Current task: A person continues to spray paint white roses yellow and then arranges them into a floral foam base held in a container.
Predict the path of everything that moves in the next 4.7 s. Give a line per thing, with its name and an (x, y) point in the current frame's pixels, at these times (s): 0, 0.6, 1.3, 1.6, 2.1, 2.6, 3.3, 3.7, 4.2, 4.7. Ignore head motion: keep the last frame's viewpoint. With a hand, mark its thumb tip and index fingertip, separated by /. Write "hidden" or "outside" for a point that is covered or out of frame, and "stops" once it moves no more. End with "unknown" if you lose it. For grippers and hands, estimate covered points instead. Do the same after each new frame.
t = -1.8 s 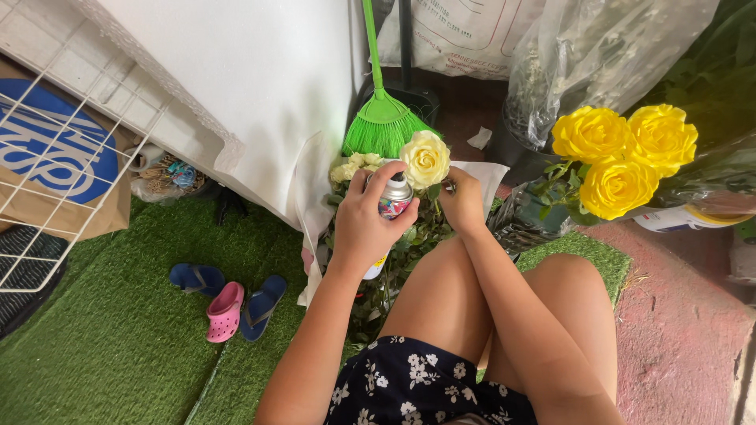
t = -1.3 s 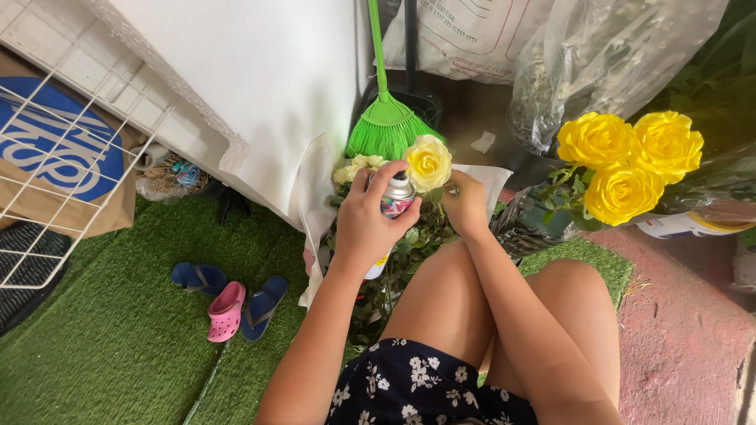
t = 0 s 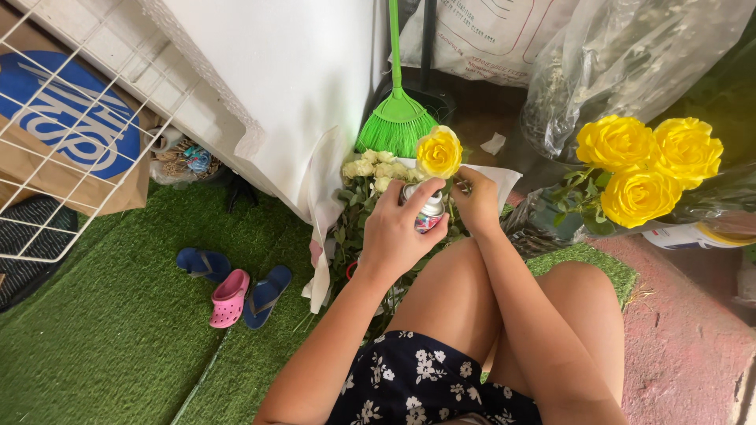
spray paint can: (423, 213) (422, 211) (395, 205) (408, 199) (424, 213) (388, 207) (285, 254) (298, 258) stops
yellow-tinted rose: (439, 153) (441, 153) (437, 168) (438, 169) (426, 162) (426, 167) (466, 138) (504, 155) outside (749, 205)
left hand: (444, 214)/(442, 181) (443, 212)/(439, 179) (420, 194)/(410, 157) (431, 194)/(425, 157) (446, 212)/(444, 177) (412, 194)/(393, 152) (298, 255)/(248, 239) (313, 259)/(269, 243) (416, 207)/(399, 181) (554, 250)/(532, 175)
right hand: (453, 180)/(448, 177) (458, 184)/(450, 168) (456, 182)/(446, 175) (451, 183)/(443, 177) (449, 186)/(446, 179) (449, 186)/(448, 178) (430, 176)/(440, 174) (469, 183)/(481, 196) outside (664, 210)/(673, 210)

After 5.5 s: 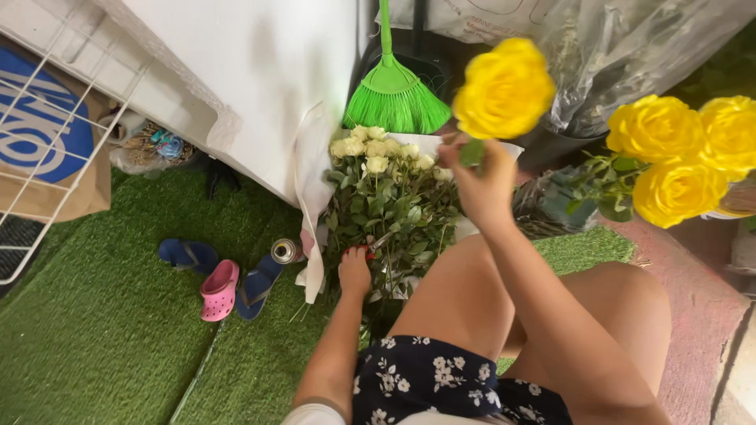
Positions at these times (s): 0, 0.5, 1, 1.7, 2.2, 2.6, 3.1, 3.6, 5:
yellow-tinted rose: (503, 92) (483, 90) (462, 101) (396, 131) (366, 159) (370, 155) (394, 143) outside (704, 180)
red-handled scissors: (370, 249) (359, 261) (403, 215) (387, 248) (376, 269) (377, 263) (361, 282) (432, 160) (539, 182)
left hand: (362, 260)/(363, 253) (361, 280)/(354, 274) (404, 237)/(394, 212) (384, 262)/(381, 256) (374, 280)/(375, 273) (376, 273)/(373, 267) (360, 292)/(363, 279) (446, 160)/(433, 136) (554, 202)/(537, 179)
right hand: (438, 148)/(445, 157) (440, 144)/(444, 140) (432, 149)/(437, 146) (393, 184)/(397, 177) (375, 209)/(377, 204) (378, 205)/(385, 202) (386, 195)/(394, 194) outside (639, 204)/(645, 193)

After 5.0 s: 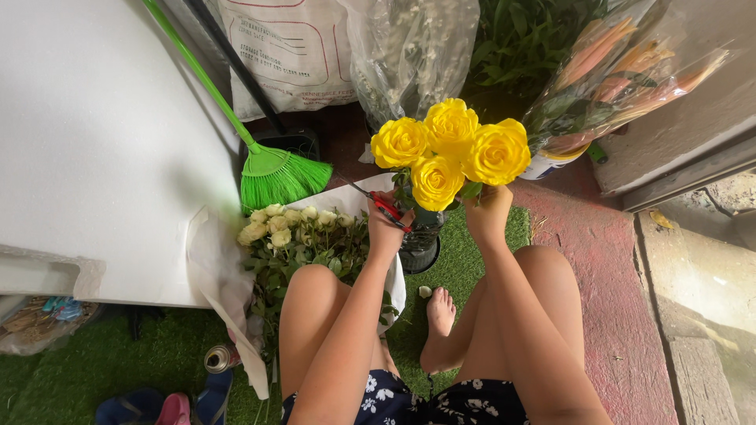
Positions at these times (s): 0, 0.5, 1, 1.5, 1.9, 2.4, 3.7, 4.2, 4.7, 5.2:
yellow-tinted rose: (496, 153) (491, 158) (484, 164) (482, 162) (484, 159) (495, 159) hidden hidden hidden hidden
red-handled scissors: (382, 205) (383, 205) (385, 207) (385, 207) (384, 205) (286, 202) (282, 308) (292, 328) (283, 287) (303, 298)
white rose: hidden hidden hidden hidden hidden hidden (289, 238) (300, 242) (302, 226) (299, 253)
left hand: (413, 213)/(389, 201) (412, 213)/(390, 201) (412, 213)/(390, 202) (412, 213)/(389, 202) (414, 212)/(388, 202) (309, 188)/(310, 196) (306, 301)/(293, 304) (307, 313)/(298, 316) (306, 276)/(288, 282) (321, 305)/(310, 298)
right hand: (468, 188)/(466, 179) (461, 190)/(461, 182) (454, 188)/(456, 184) (453, 191)/(455, 184) (452, 190)/(454, 180) (453, 202)/(469, 180) (340, 250)/(343, 244) (309, 313)/(318, 295) (328, 307)/(324, 301) (428, 283)/(440, 286)

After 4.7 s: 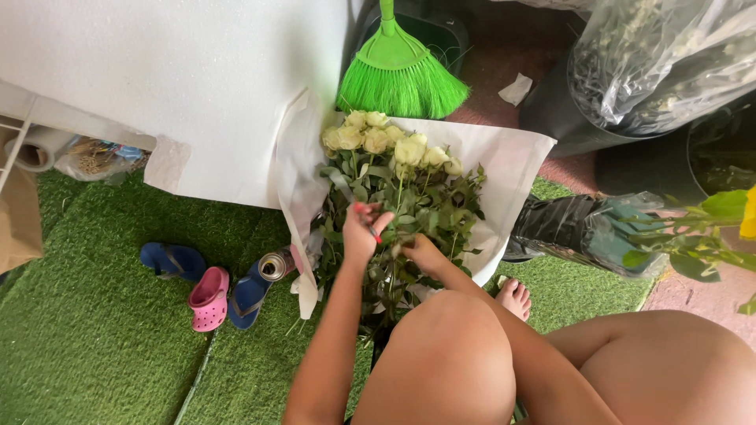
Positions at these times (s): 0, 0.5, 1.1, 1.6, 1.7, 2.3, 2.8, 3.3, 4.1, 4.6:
red-handled scissors: (365, 217) (376, 232) (369, 202) (371, 201) (370, 199) (355, 195) (371, 189) (370, 191) (382, 187) (387, 179)
white rose: (409, 151) (392, 180) (406, 135) (403, 170) (401, 166) (389, 177) (411, 171) (405, 166) (417, 164) (421, 163)
left hand: (396, 217)/(371, 213) (393, 247)/(384, 234) (390, 214)/(376, 195) (409, 196)/(383, 200) (404, 192)/(380, 199) (391, 201)/(368, 199) (412, 193)/(385, 190) (407, 188)/(380, 190) (419, 184)/(393, 190) (420, 179)/(398, 182)
right hand: (397, 249)/(393, 238) (517, 272)/(524, 278) (427, 196)/(442, 187) (423, 181)/(432, 176) (418, 191)/(424, 173) (425, 191)/(431, 181) (428, 191)/(438, 185) (421, 194)/(438, 171) (439, 175)/(442, 179) (412, 194)/(430, 175)

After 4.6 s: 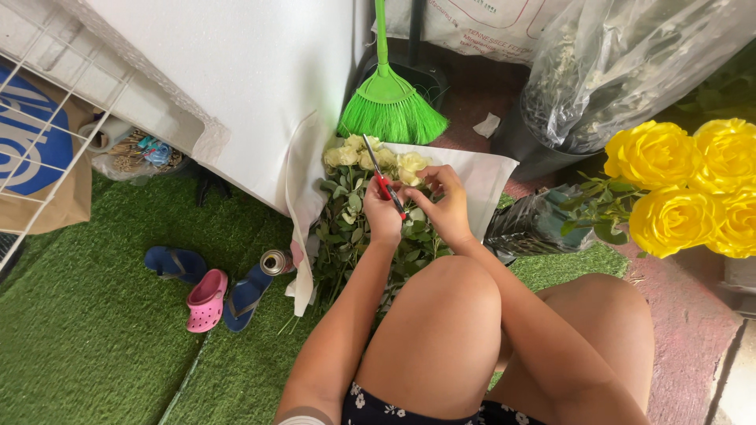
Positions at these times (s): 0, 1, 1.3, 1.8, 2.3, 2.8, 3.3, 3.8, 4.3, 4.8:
red-handled scissors: (383, 184) (368, 187) (371, 187) (367, 186) (365, 185) (369, 183) (403, 158) (417, 187) (391, 196) (390, 194)
white rose: (411, 169) (398, 188) (401, 183) (397, 176) (397, 175) (397, 168) (424, 148) (452, 186) (455, 168) (458, 163)
white rose: hidden hidden hidden hidden hidden hidden hidden (433, 191) (416, 183) (412, 178)
left hand: (410, 185)/(392, 186) (404, 206)/(393, 181) (405, 202)/(394, 179) (402, 192)/(387, 179) (402, 193)/(385, 190) (402, 188)/(384, 184) (432, 164)/(418, 163) (420, 196)/(415, 196) (415, 199)/(398, 197) (416, 192)/(398, 196)
right hand: (404, 190)/(419, 176) (410, 186)/(411, 181) (406, 187)/(411, 175) (418, 175)/(418, 175) (423, 170)/(420, 165) (434, 165)/(431, 171) (414, 196)/(413, 197) (445, 223)/(438, 212) (427, 191)/(434, 186) (423, 183)/(429, 183)

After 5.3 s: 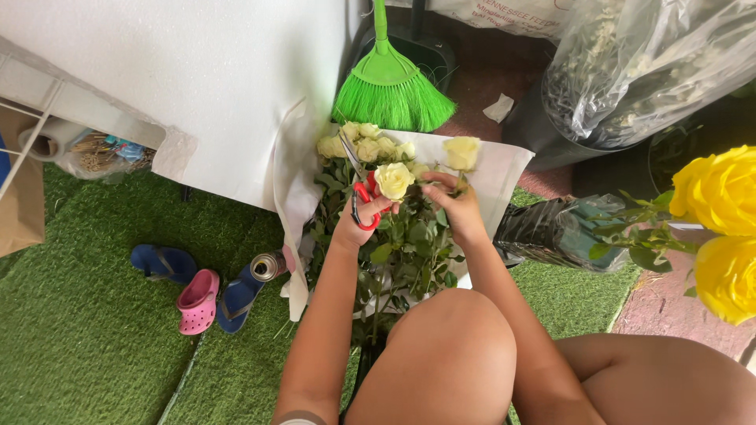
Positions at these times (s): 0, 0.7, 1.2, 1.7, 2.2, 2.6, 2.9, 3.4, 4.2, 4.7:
red-handled scissors: (364, 187) (394, 178) (387, 168) (383, 141) (363, 161) (406, 182) (396, 199) (376, 207) (328, 199) (325, 229)
white rose: (462, 153) (475, 146) (492, 140) (444, 111) (503, 130) (485, 168) (482, 163) (460, 119) (453, 152) (427, 149)
white rose: (393, 181) (428, 161) (423, 155) (410, 109) (478, 116) (468, 157) (460, 154) (426, 114) (435, 135) (407, 139)
white rose: hidden hidden hidden hidden (419, 170) (421, 173) (416, 156) (396, 158) (364, 139) (388, 158)
left hand: (395, 196)/(380, 193) (423, 180)/(408, 179) (418, 172)/(407, 173) (418, 139)/(403, 136) (388, 160)/(378, 162) (412, 194)/(403, 191) (417, 210)/(405, 205) (407, 214)/(397, 208) (368, 201)/(350, 198) (347, 231)/(338, 227)
right hand: (421, 185)/(425, 172) (434, 176)/(443, 171) (452, 169)/(452, 167) (408, 153)/(412, 148) (465, 154)/(461, 157) (457, 185)/(456, 183) (440, 188)/(452, 191) (414, 163)/(432, 167) (399, 184)/(418, 164) (375, 195)/(387, 185)

